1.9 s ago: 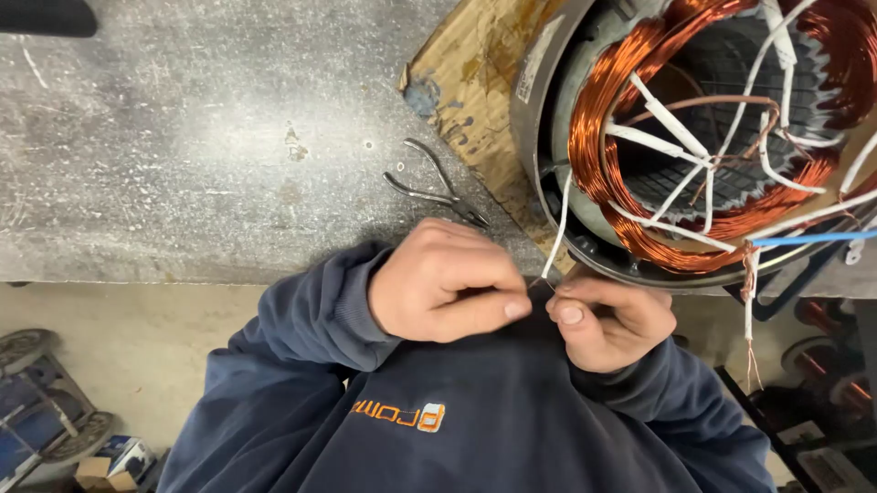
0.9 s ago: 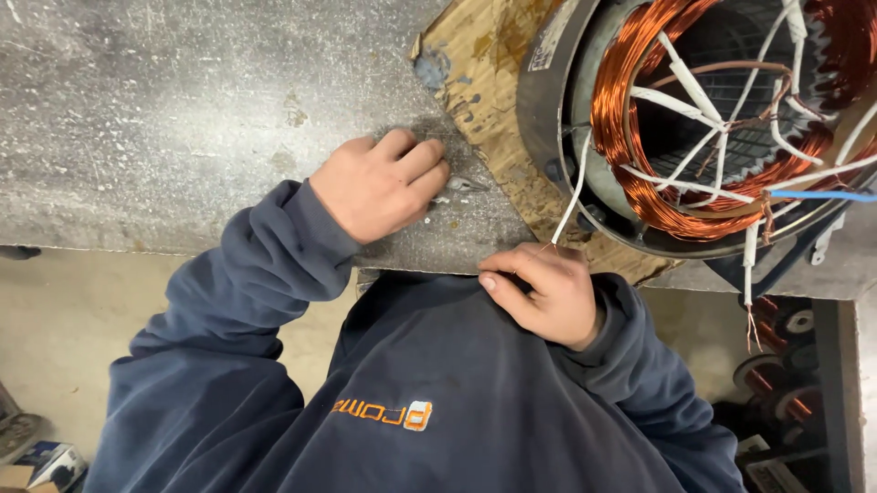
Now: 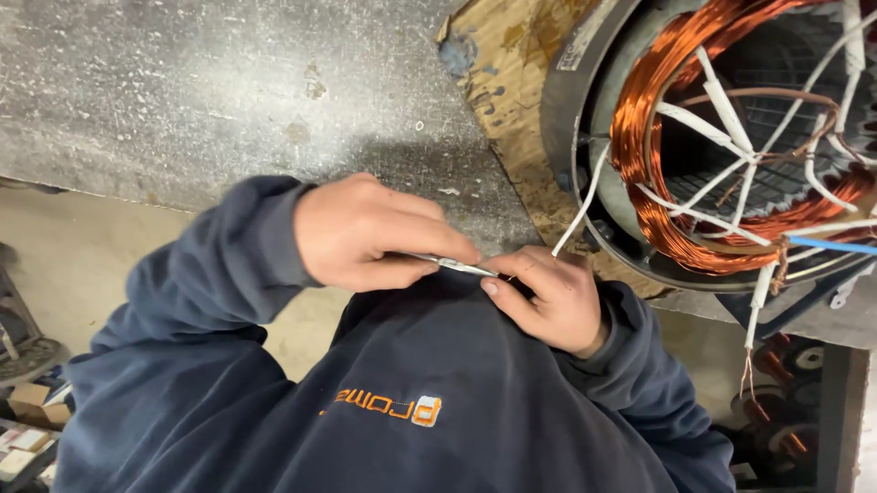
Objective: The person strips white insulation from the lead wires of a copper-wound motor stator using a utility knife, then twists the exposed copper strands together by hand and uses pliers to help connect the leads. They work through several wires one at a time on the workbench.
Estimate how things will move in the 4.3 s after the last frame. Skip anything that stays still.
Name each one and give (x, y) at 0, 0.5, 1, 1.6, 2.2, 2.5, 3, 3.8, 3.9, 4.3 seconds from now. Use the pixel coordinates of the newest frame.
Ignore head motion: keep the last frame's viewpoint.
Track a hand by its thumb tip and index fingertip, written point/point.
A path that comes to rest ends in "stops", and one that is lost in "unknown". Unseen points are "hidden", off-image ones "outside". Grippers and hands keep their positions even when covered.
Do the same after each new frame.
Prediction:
needle-nose pliers: (447, 262) (468, 262) (467, 263) (466, 263) (468, 258) (489, 248) (477, 268) (437, 247) stops
white-sleeved lead wire: (586, 203) (588, 204) (579, 204) (573, 202) (537, 188) (551, 178) (551, 196) (570, 207) stops
left hand: (423, 270)/(471, 259) (410, 251)/(477, 245) (413, 250)/(483, 248) (427, 247)/(484, 249) (454, 286)/(431, 237) (464, 283)/(446, 220) (463, 299)/(439, 239) (430, 283)/(426, 226) stops
right hand: (487, 281)/(492, 266) (480, 281)/(487, 263) (475, 279)/(478, 254) (474, 285)/(477, 262) (793, 267)/(794, 270) (819, 243)/(871, 218) (861, 269)/(869, 261) (509, 317)/(499, 260) (513, 300)/(505, 250) (508, 296)/(509, 252)

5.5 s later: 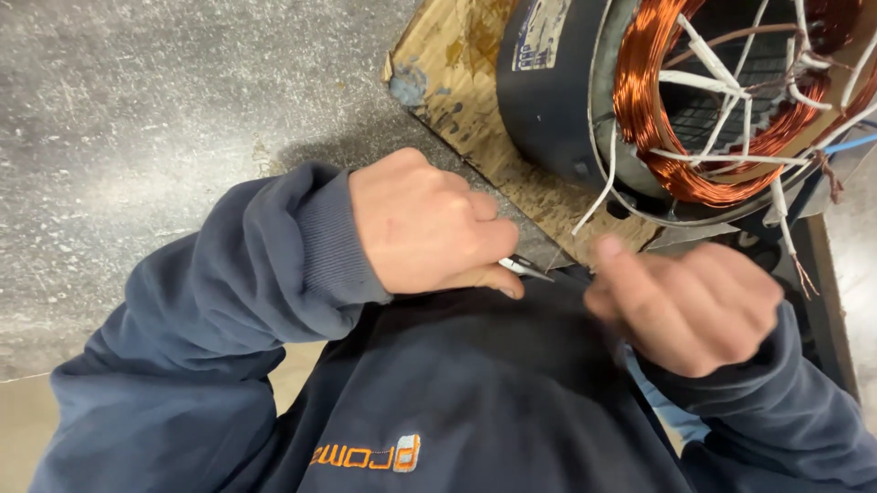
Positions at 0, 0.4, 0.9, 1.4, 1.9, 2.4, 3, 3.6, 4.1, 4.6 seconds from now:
needle-nose pliers: (510, 263) (513, 267) (508, 265) (506, 271) (509, 274) (506, 272) (501, 267) (560, 262) (556, 262) (544, 264)
flat steel knife blade: hidden (663, 300) (662, 288) (550, 289) (542, 260) (549, 262) (555, 250) (588, 232) (579, 241) (568, 251)
white-sleeved lead wire: (607, 185) (606, 189) (593, 187) (593, 194) (594, 192) (589, 190) (583, 184) (631, 172) stops
left hand: (510, 296)/(472, 246) (514, 302)/(466, 248) (510, 296)/(469, 247) (509, 312)/(470, 255) (506, 312)/(467, 255) (506, 310)/(462, 255) (505, 301)/(462, 250) (533, 266)/(496, 253) (529, 263)/(489, 248) (514, 263)/(480, 252)
right hand: (600, 277)/(597, 245) (634, 312)/(644, 281) (683, 295)/(643, 292) (550, 270)/(563, 262) (546, 250)/(557, 242) (558, 253)/(567, 243) (551, 259)/(560, 247) (655, 288)/(622, 240) (628, 291)/(634, 229) (612, 321)/(589, 266)

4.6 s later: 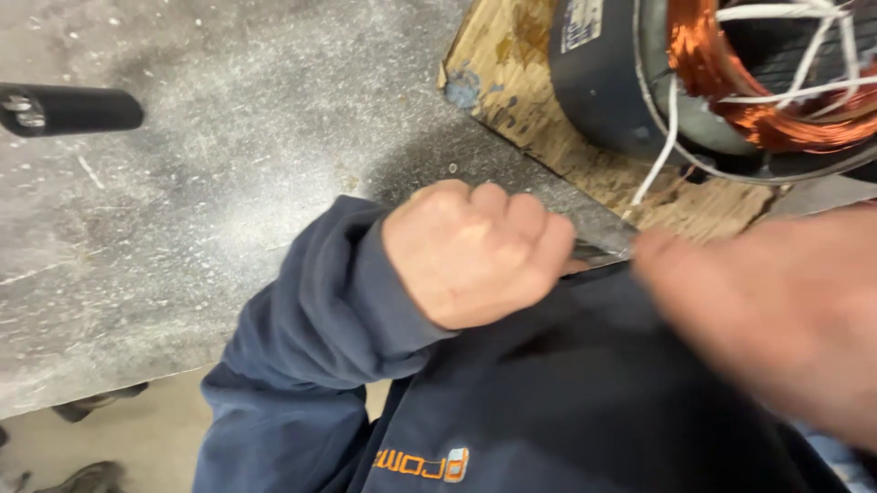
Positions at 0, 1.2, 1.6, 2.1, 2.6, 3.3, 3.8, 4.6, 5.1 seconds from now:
needle-nose pliers: (581, 252) (545, 250) (547, 253) (527, 267) (516, 276) (513, 274) (529, 264) (539, 260) (532, 270)
flat steel knife blade: (614, 237) (593, 275) (594, 279) (586, 286) (579, 288) (570, 291) (588, 252) (563, 269) (559, 263)
white-sleeved lead wire: (669, 145) (644, 162) (645, 165) (611, 175) (586, 181) (587, 184) (597, 177) (612, 168) (601, 171)
left hand: (550, 254)/(510, 245) (549, 284)/(507, 234) (549, 290)/(513, 238) (542, 308)/(527, 267) (505, 347)/(519, 273) (512, 335)/(519, 271) (527, 301)/(497, 249) (541, 284)/(495, 247) (529, 291)/(513, 270)
right hand: (674, 311)/(638, 251) (690, 295)/(639, 257) (686, 278)/(649, 253) (596, 286)/(600, 272) (567, 294)/(577, 279) (580, 304)/(586, 288) (587, 289)/(577, 218) (591, 282)/(585, 247) (576, 270)/(570, 235)

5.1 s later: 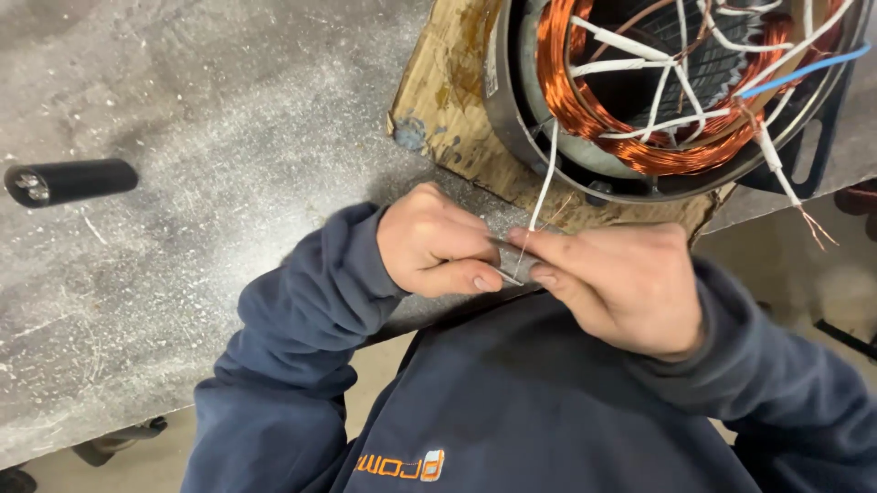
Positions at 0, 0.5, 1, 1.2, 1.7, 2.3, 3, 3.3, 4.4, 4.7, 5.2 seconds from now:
needle-nose pliers: (497, 270) (489, 279) (486, 279) (487, 281) (481, 282) (485, 281) (486, 279) (492, 280) (484, 263) stops
flat steel knife blade: (518, 260) (527, 252) (535, 243) (538, 240) (575, 272) (509, 277) (511, 292) (577, 264) (554, 237) (540, 238) (565, 253)
left hand: (494, 289)/(482, 271) (472, 277)/(489, 308) (471, 274)/(483, 310) (474, 276)/(484, 309) (462, 266)/(479, 325) (471, 282)/(486, 316) (473, 280)/(495, 311) (498, 300)/(487, 286) (496, 285)/(433, 256) (492, 288)/(429, 257) (482, 287)/(448, 264)
right hand: (536, 266)/(524, 234) (538, 248)/(527, 217) (536, 244)/(527, 219) (533, 257)/(524, 225) (550, 284)/(566, 251) (513, 273)/(520, 261) (514, 255)/(522, 240) (564, 287)/(580, 265) (569, 278)/(561, 249) (560, 259)/(558, 229) (570, 265)/(571, 231)

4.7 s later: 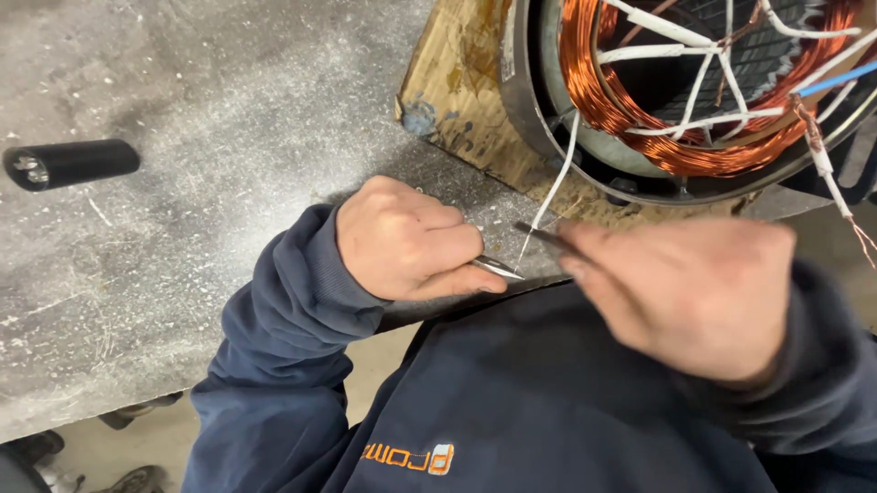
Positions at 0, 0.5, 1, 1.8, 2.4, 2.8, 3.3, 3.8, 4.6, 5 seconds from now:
needle-nose pliers: (488, 264) (483, 263) (472, 264) (475, 272) (473, 269) (469, 258) (473, 249) (445, 232) (506, 255) (491, 261)
flat steel knife blade: (551, 240) (576, 254) (532, 238) (508, 263) (526, 239) (524, 250) (528, 230) (620, 314) (595, 258) (604, 247)
white-sleeved lead wire: (565, 168) (560, 172) (545, 170) (539, 172) (534, 171) (532, 170) (543, 157) (549, 159) (560, 175) (561, 164)
left hand: (498, 289)/(432, 256) (488, 287)/(452, 261) (463, 271)/(468, 288) (463, 281)/(469, 297) (468, 278)/(468, 293) (479, 283)/(430, 247) (478, 269)/(419, 241) (453, 199)/(414, 194) (528, 283)/(509, 289) (489, 261)/(488, 242)
right hand: (572, 262)/(571, 230) (581, 266)/(584, 232) (521, 240)/(562, 210) (528, 257)/(535, 241) (524, 262)/(534, 243) (572, 284)/(544, 260) (590, 272)/(551, 236) (574, 347)/(612, 297) (556, 241)/(576, 213) (563, 255)/(584, 257)

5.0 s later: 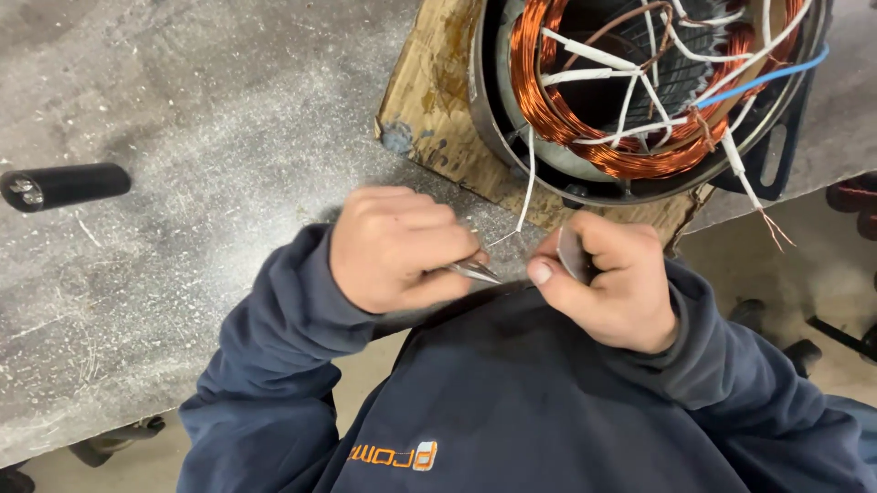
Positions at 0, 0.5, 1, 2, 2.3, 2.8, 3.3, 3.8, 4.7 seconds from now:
needle-nose pliers: (467, 268) (406, 199) (399, 257) (499, 273) (494, 280) (497, 286) (504, 288) (501, 296) (474, 297)
flat steel knife blade: (573, 255) (576, 255) (554, 261) (548, 288) (565, 276) (603, 287) (544, 286) (534, 285) (502, 299)
white-sleeved lead wire: (530, 179) (535, 184) (511, 186) (526, 178) (526, 183) (548, 189) (562, 191) (551, 201) (519, 205)
left hand: (466, 269)/(464, 251) (455, 202)/(458, 191) (439, 278)/(417, 233) (513, 291)/(483, 269) (513, 297)/(474, 282) (513, 317)/(475, 291) (519, 319)/(467, 288) (514, 327)/(473, 292) (496, 336)/(485, 304)
right hand: (536, 263)/(555, 265) (533, 278)/(539, 278) (521, 275)/(521, 279) (525, 312)/(523, 301) (541, 309)/(541, 290) (596, 291)/(611, 250) (563, 289)/(561, 277) (552, 292)/(555, 277) (521, 284)/(520, 275)

